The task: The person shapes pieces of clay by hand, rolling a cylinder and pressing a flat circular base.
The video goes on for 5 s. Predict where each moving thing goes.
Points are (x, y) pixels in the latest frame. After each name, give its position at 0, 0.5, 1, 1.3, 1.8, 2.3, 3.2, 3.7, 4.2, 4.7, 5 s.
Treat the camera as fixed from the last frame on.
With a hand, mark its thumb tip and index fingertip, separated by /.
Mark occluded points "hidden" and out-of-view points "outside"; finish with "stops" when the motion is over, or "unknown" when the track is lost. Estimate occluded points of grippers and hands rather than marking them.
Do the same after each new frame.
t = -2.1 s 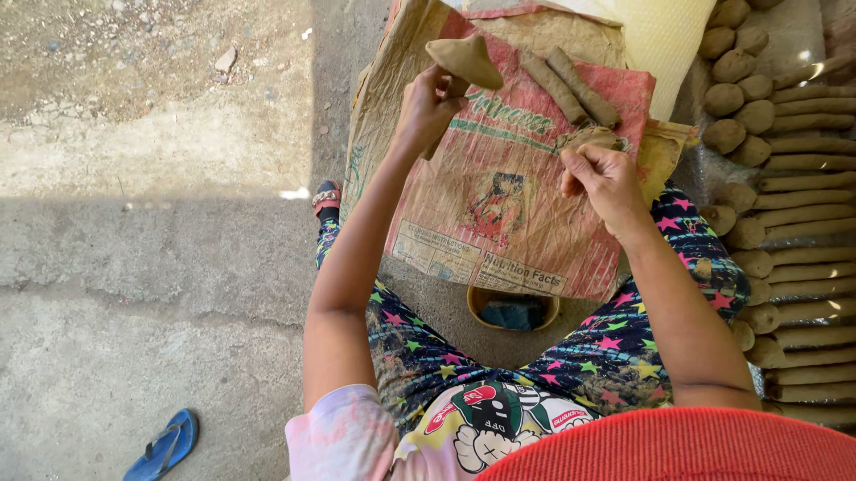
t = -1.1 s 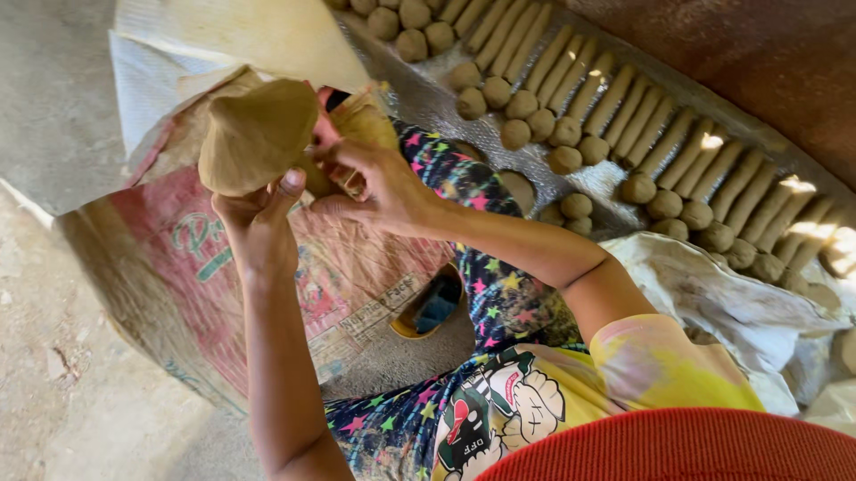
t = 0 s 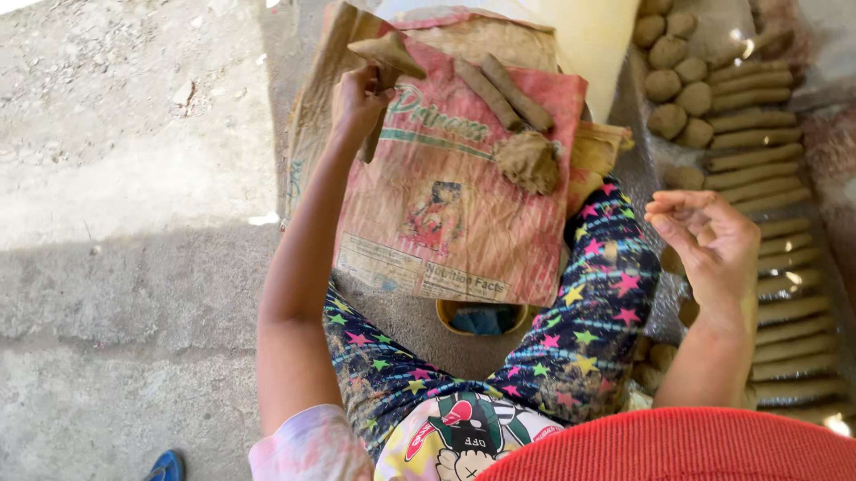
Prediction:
mushroom-shaped clay piece: (383, 83) (384, 76) (385, 75) (385, 75) (392, 77) (369, 132) stops
clay cylinder: (516, 92) (516, 92) (516, 92) (516, 92) (516, 92) (516, 92) (546, 74) (422, 229) (464, 288) (481, 298) (482, 287)
left hand: (391, 91)/(384, 74) (402, 86)/(393, 65) (402, 84)/(396, 65) (404, 83)/(397, 65) (400, 93)/(386, 76) (378, 132)/(359, 105) (361, 207)/(348, 179) (411, 222)/(431, 203) (455, 274)/(488, 291) (482, 284)/(503, 282) (470, 281)/(487, 265)
right hand: (656, 219)/(663, 198) (630, 213)/(632, 192) (624, 216)/(623, 196) (616, 215)/(615, 192) (555, 122)/(557, 112) (568, 136)/(569, 117) (553, 77)/(552, 68) (460, 236)/(456, 225) (461, 304)/(470, 229) (495, 278)/(496, 248) (484, 297)/(497, 237)

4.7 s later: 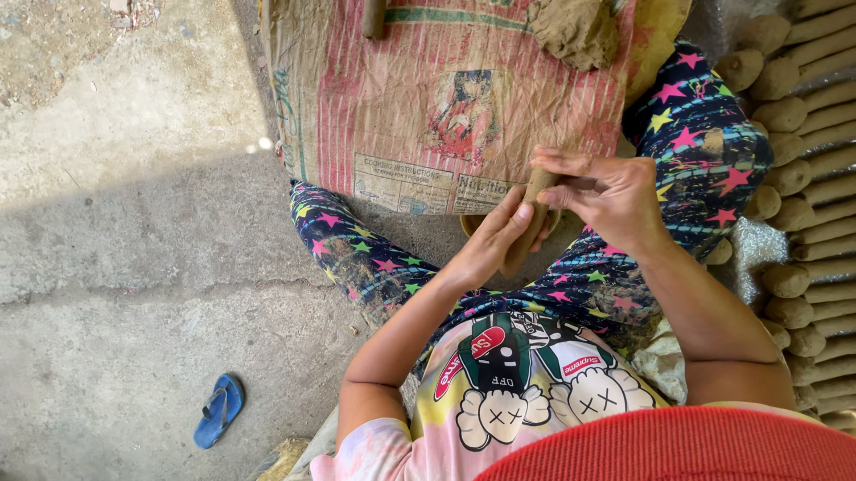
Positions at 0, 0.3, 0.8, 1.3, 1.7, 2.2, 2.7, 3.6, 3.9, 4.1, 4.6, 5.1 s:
clay cylinder: (530, 218) (532, 204) (532, 219) (529, 213) (531, 211) (518, 214) (525, 237) (515, 203) (514, 213) (525, 190) (525, 194) (518, 191)
left hand: (530, 201)/(551, 195) (514, 198)/(529, 175) (523, 212)/(545, 217) (493, 216)/(523, 184) (479, 215)/(524, 178) (490, 203)/(532, 222) (514, 216)/(544, 224) (491, 183)/(539, 205) (495, 196)/(540, 214) (484, 192)/(543, 176) (477, 201)/(535, 164) (478, 204)/(514, 150)
right hand: (545, 192)/(545, 156) (537, 218)/(553, 144) (553, 197)/(555, 166) (541, 201)/(559, 161) (528, 211)/(561, 152) (546, 174)/(545, 157) (517, 198)/(540, 204) (509, 232)/(524, 128) (532, 184)/(533, 146) (529, 193)/(533, 125) (542, 157)/(545, 125) (527, 176)/(541, 128)

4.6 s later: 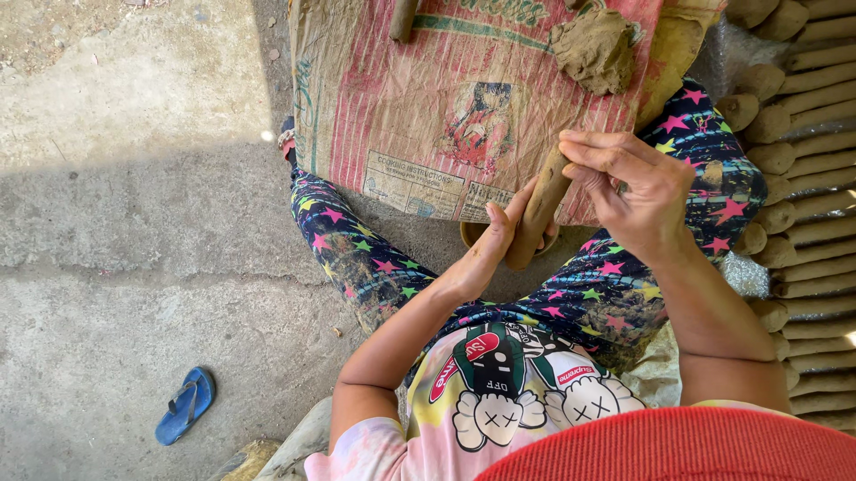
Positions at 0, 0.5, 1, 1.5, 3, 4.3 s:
clay cylinder: (540, 204) (534, 201) (521, 204) (519, 198) (505, 205) (511, 227)
left hand: (490, 207)/(544, 176) (493, 211)/(527, 161) (502, 201)/(523, 172) (495, 198)/(516, 164) (480, 181)/(526, 173) (493, 183)/(542, 186)
right hand: (558, 170)/(565, 140) (540, 187)/(560, 142) (565, 186)/(556, 155) (530, 277)/(504, 231) (521, 302)/(490, 256) (508, 254)/(533, 143)

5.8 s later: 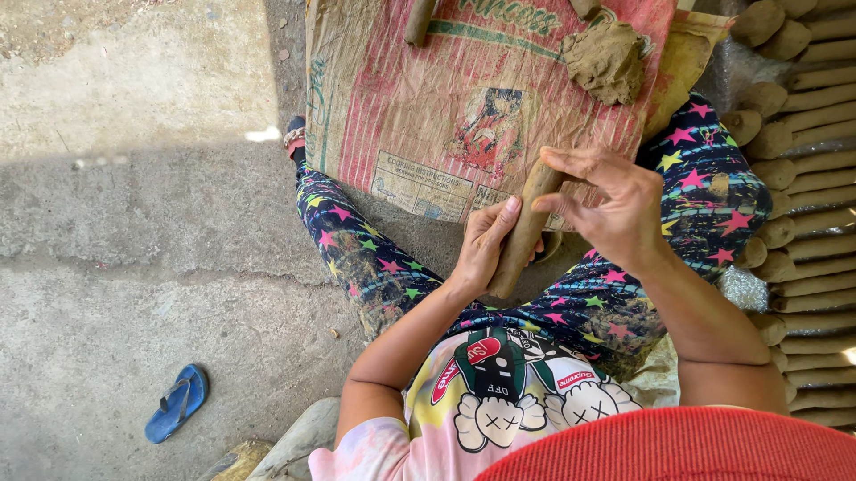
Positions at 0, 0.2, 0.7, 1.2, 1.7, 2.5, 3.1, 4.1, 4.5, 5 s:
clay cylinder: (526, 227) (524, 232) (523, 233) (536, 169) (547, 205) (531, 219) (541, 222) (538, 208) (538, 204) (524, 207)
left hand: (511, 201)/(538, 223) (512, 200)/(556, 216) (516, 202)/(556, 219) (469, 181)/(524, 169) (531, 230)/(556, 201) (523, 220)/(546, 206) (509, 218)/(551, 202) (531, 221)/(539, 181) (541, 228)/(534, 178) (545, 232)/(528, 183)
right hand: (536, 202)/(550, 154) (555, 178)/(553, 155) (560, 184)/(560, 161) (608, 178)/(614, 163) (588, 176)/(585, 133) (532, 223)/(551, 159) (570, 163)/(565, 163) (551, 169)/(547, 140) (544, 191)/(548, 149) (519, 221)/(519, 171)

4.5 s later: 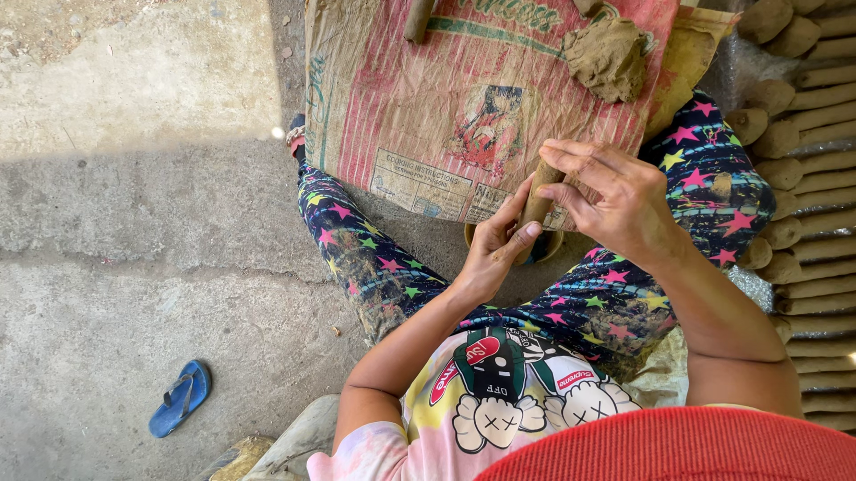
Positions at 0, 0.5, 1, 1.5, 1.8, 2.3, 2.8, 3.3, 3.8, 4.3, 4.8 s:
clay cylinder: (538, 203) (522, 207) (511, 220) (493, 222) (488, 217) (474, 197) (485, 201) (521, 178) (526, 174) (542, 170) (591, 94)
left hand: (541, 228)/(534, 178) (545, 232)/(528, 183) (524, 221)/(516, 204) (521, 229)/(525, 203) (523, 222)/(519, 200) (512, 177)/(507, 182) (522, 194)/(520, 187) (545, 176)/(528, 137) (539, 175)/(518, 128) (552, 190)/(543, 158) (507, 104)/(516, 66)
right hand: (543, 190)/(547, 148) (518, 220)/(517, 170) (531, 223)/(511, 205) (551, 242)/(514, 226) (543, 239)/(511, 222) (523, 222)/(533, 229) (553, 222)/(531, 204) (534, 184)/(533, 143) (520, 176)/(535, 165) (536, 152)/(560, 124) (534, 154)/(566, 63)

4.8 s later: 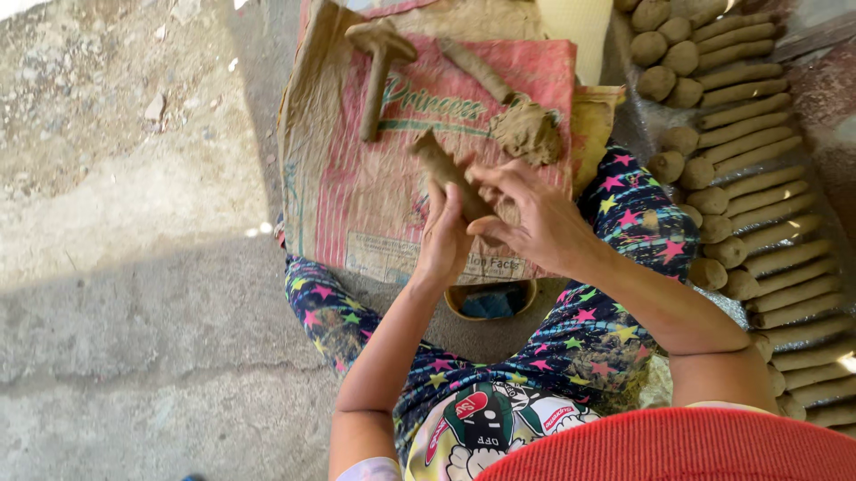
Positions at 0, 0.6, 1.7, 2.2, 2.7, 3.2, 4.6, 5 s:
clay cylinder: (455, 183) (513, 25) (687, 113) stops
crumpled white plastic sack: (655, 385) (655, 385) (655, 385) (655, 385) (655, 385) (655, 385) outside (688, 466)
left hand: (446, 187)/(451, 157) (639, 398)/(705, 353) (415, 301)/(428, 256) (463, 174)/(483, 163) (426, 144)/(440, 143) (466, 156)/(481, 149) (443, 147)/(454, 142) (434, 159)/(441, 157)
right hand: (471, 224)/(476, 154) (500, 67)/(508, 42) (785, 292)/(789, 283) outside (836, 480)/outside outside (562, 447)/(548, 417) (604, 351)/(622, 352)

